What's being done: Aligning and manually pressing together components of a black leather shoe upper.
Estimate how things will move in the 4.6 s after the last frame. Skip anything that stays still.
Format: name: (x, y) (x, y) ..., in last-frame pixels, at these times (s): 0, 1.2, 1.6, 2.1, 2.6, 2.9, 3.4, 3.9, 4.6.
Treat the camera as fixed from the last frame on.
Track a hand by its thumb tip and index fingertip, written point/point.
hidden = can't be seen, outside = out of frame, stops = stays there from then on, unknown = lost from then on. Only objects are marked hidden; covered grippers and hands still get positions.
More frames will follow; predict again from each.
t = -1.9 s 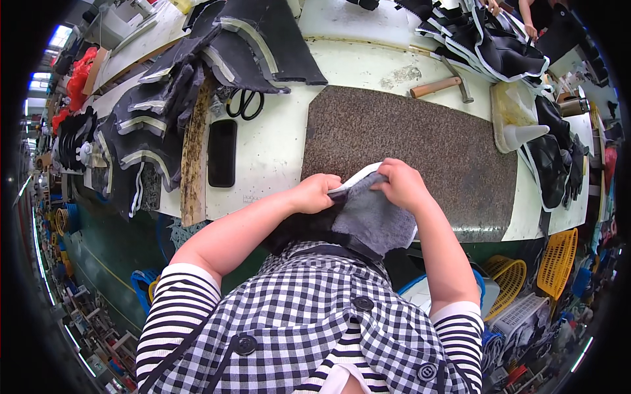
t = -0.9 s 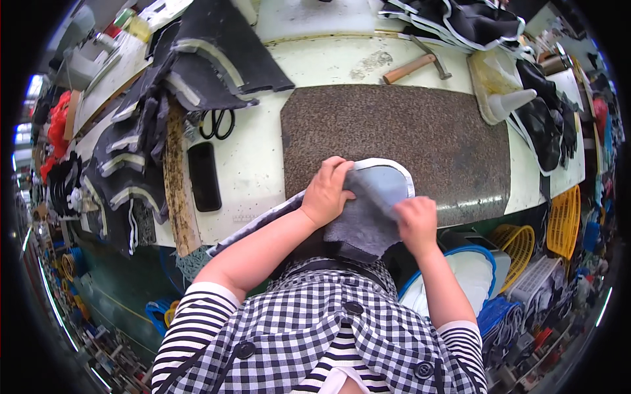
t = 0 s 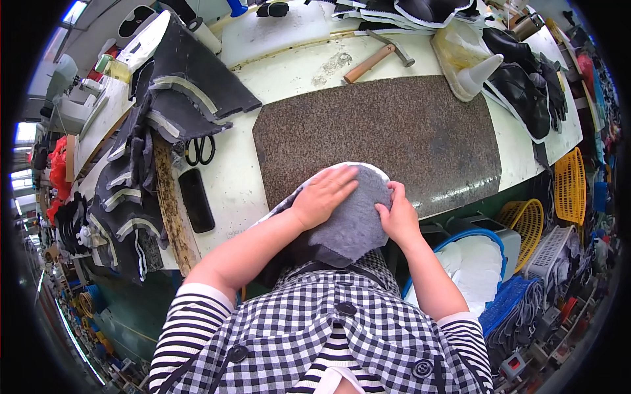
black leather shoe upper with grey fleece lining: (345, 222) (307, 212) (305, 207) (324, 212) (324, 174) (263, 138) (286, 131) (336, 179) (345, 197)
left hand: (339, 192)/(350, 175) (304, 173)/(306, 167) (294, 175)/(291, 165) (344, 153)/(338, 145) (329, 222)/(321, 165) (246, 179)/(251, 168) (232, 177)/(224, 150) (306, 167)/(310, 146) (327, 196)/(319, 180)
right hand: (379, 206)/(390, 187) (347, 188)/(362, 177) (352, 188)/(356, 181) (351, 218)/(355, 213) (367, 158)/(363, 160) (338, 88)/(331, 73) (341, 114)/(338, 91) (375, 220)/(378, 211) (348, 165)/(346, 157)

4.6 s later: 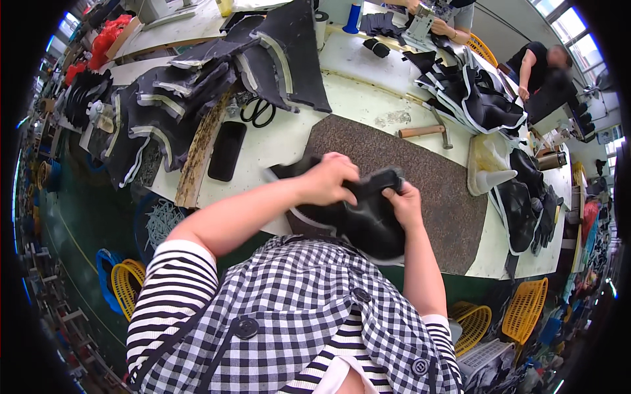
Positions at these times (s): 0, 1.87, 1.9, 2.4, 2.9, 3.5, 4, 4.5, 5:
black leather shoe upper with grey fleece lining: (360, 215) (371, 195) (374, 196) (352, 211) (367, 203) (358, 198) (351, 196) (333, 200) (338, 224)
left hand: (348, 206)/(349, 192) (362, 148)/(360, 142) (355, 160)/(354, 152) (324, 210)/(324, 196) (339, 190)/(325, 185) (337, 181)/(326, 178) (332, 184)/(322, 184) (330, 173)/(322, 183) (337, 190)/(335, 192)
right hand: (373, 193)/(375, 186) (386, 146)/(389, 147) (396, 142)/(393, 145) (351, 156)/(358, 152) (327, 222)/(344, 192) (326, 227)/(330, 203) (326, 225)/(327, 203) (329, 228)/(329, 208) (345, 199)/(345, 189)

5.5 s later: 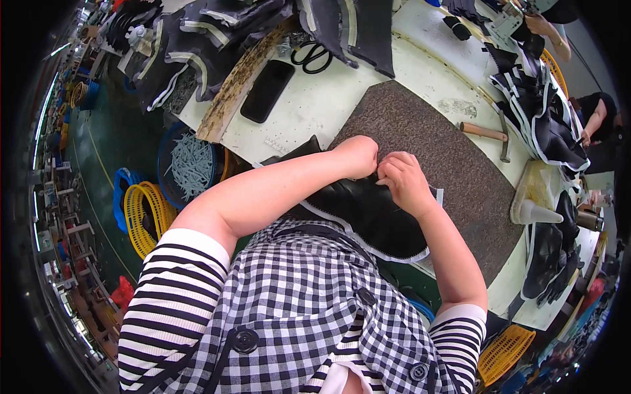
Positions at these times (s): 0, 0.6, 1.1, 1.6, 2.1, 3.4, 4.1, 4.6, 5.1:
black leather shoe upper with grey fleece lining: (367, 207) (365, 215) (374, 210) (377, 212) (376, 213) (351, 190) (326, 150) (377, 168) (412, 164)
left hand: (371, 164)/(368, 164) (367, 179)/(372, 176) (375, 180)/(392, 152) (361, 193)/(360, 182) (382, 196)/(378, 181) (343, 191)/(323, 177) (333, 129)/(335, 126) (381, 121)/(405, 102) (380, 146)/(373, 132)
right hand: (380, 181)/(385, 176) (381, 198)/(377, 182) (394, 192)/(396, 141) (401, 195)/(405, 184) (397, 179)/(404, 169) (326, 89)/(333, 118) (367, 145)/(375, 122) (434, 195)/(439, 190) (435, 212)/(447, 211)

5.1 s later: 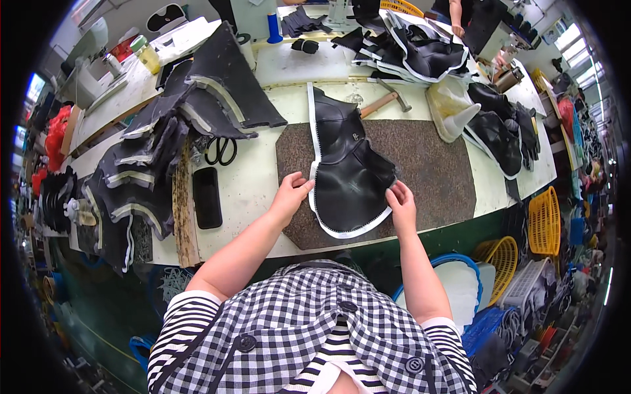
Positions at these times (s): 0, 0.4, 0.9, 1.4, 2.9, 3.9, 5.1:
black leather shoe upper with grey fleece lining: (345, 172) (361, 184) (366, 181) (361, 195) (487, 143) hidden hidden
unlined black leather upper with white edging: hidden hidden hidden hidden hidden (108, 247) (60, 212)
left hand: (313, 180)/(302, 173) (341, 240)/(354, 215) (334, 174)/(340, 166) (322, 226)/(321, 231) (347, 219)/(342, 218) (311, 221)/(309, 226) (48, 201)/(56, 200)
right hand: (388, 189)/(397, 181) (410, 168)/(401, 158) (404, 155)/(396, 154) (417, 156)/(412, 153) (486, 137)/(499, 124) (354, 212)/(347, 193) (350, 212)/(343, 195)

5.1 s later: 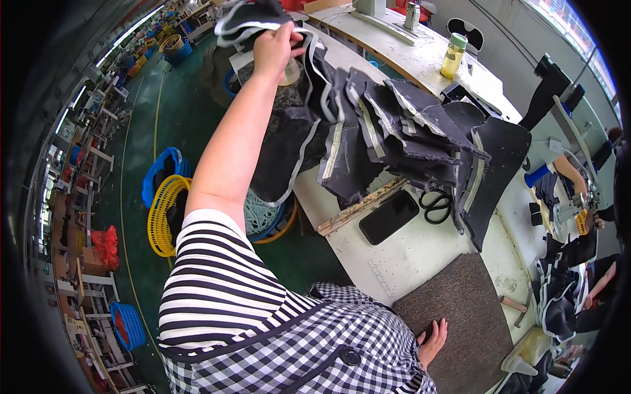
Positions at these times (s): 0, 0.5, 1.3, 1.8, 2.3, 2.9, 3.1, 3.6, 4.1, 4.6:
unlined black leather upper with white edging: (317, 79) (543, 253) hidden hidden (441, 331) (434, 347) (447, 356) (451, 336) (455, 343) (455, 343)
unlined black leather upper with white edging: (301, 54) (540, 182) (438, 320) (430, 312) (401, 295) (418, 248) stops
right hand: (425, 334)/(437, 322) (439, 323)/(454, 307) (451, 351)/(473, 346) (441, 357)/(453, 357) (435, 368)/(432, 370) (473, 360)/(490, 359) (425, 341)/(449, 340) outside (328, 390)/(328, 389) (332, 393)/(330, 390)

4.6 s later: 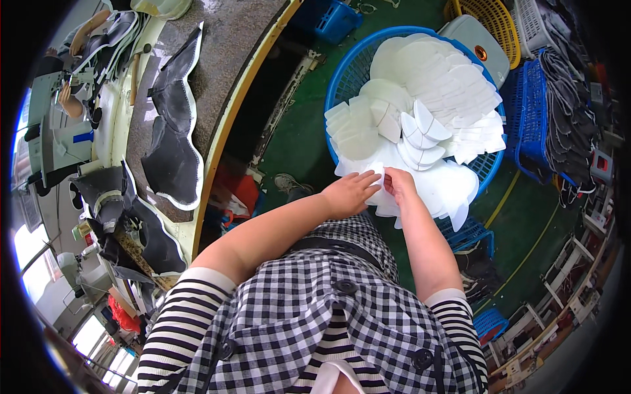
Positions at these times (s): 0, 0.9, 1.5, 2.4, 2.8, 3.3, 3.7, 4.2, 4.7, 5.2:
unlined black leather upper with white edging: (175, 128) (175, 128) (175, 128) (175, 128) (163, 126) (164, 127) (160, 127) (164, 125) (160, 124) (155, 117)
white half-moon toe stiffener: hidden hidden (465, 147) (163, 149) (188, 166) (191, 167) (188, 168) (192, 161) (191, 163) (176, 167)
left hand: (364, 204)/(379, 185) (390, 178)/(379, 181) (371, 175)/(362, 184) (183, 184)/(171, 172) (181, 181)/(171, 167) (182, 180)/(174, 169) (181, 183)/(163, 175) (227, 177)/(193, 155) (223, 183)/(202, 158) (171, 194)/(172, 187)
right hand: (384, 167)/(381, 171) (392, 174)/(389, 174) (480, 155)/(477, 153) (175, 143)/(177, 140) (189, 142)/(189, 137) (193, 146)/(193, 141) (192, 148)/(192, 143) (184, 132)/(186, 132) (195, 141)/(192, 145) (397, 140)/(399, 136)

